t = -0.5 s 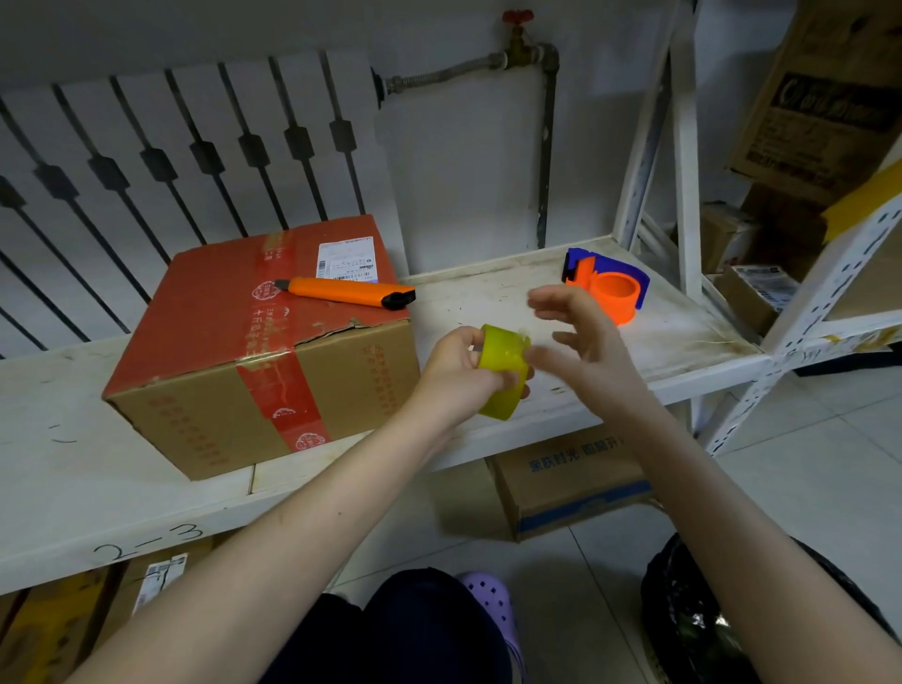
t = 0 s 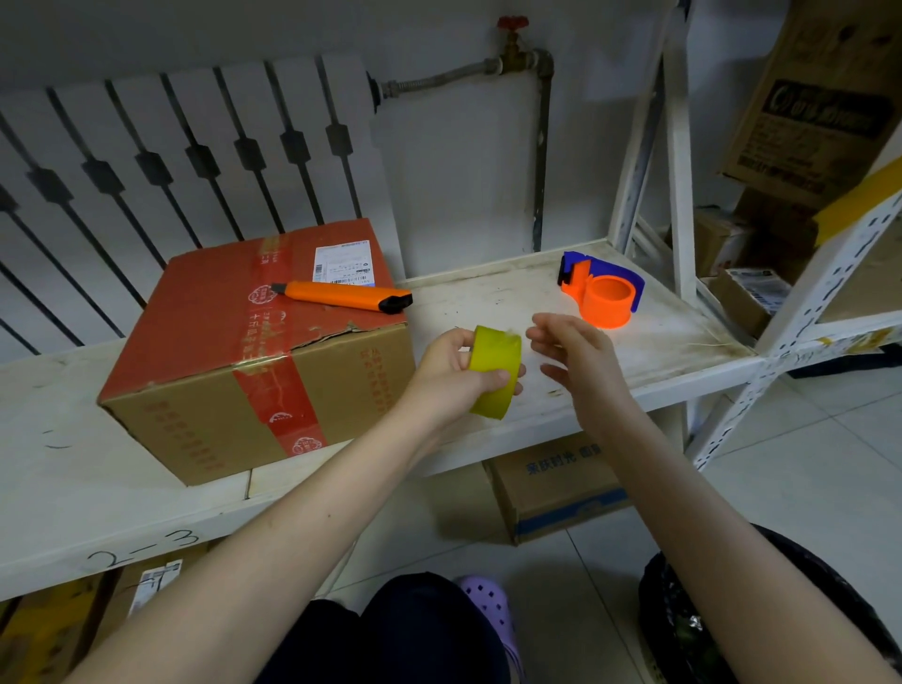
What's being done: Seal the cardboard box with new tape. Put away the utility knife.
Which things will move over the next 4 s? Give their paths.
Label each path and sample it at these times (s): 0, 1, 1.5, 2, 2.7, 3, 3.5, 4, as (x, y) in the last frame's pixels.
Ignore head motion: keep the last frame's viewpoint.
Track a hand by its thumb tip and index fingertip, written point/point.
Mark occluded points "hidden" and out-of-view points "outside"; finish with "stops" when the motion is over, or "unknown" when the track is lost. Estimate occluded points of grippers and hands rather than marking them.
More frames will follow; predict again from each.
yellow-green tape roll: (495, 371) (535, 321) stops
orange utility knife: (342, 296) (355, 292) (316, 286) (226, 308) (219, 330) (237, 334) (249, 327) (477, 316)
left hand: (509, 374)/(500, 344) (347, 288)/(366, 279) (280, 299)/(293, 291) (209, 250)/(267, 277) (188, 261)/(255, 268) (209, 268)/(266, 276) (223, 292)/(234, 291) (285, 350)/(278, 315)
right hand: (543, 320)/(530, 319) (485, 290)/(498, 279) (340, 288)/(362, 283) (255, 276)/(227, 333) (211, 342)/(191, 350) (228, 352)/(206, 348) (283, 386)/(295, 324) (485, 324)/(504, 353)

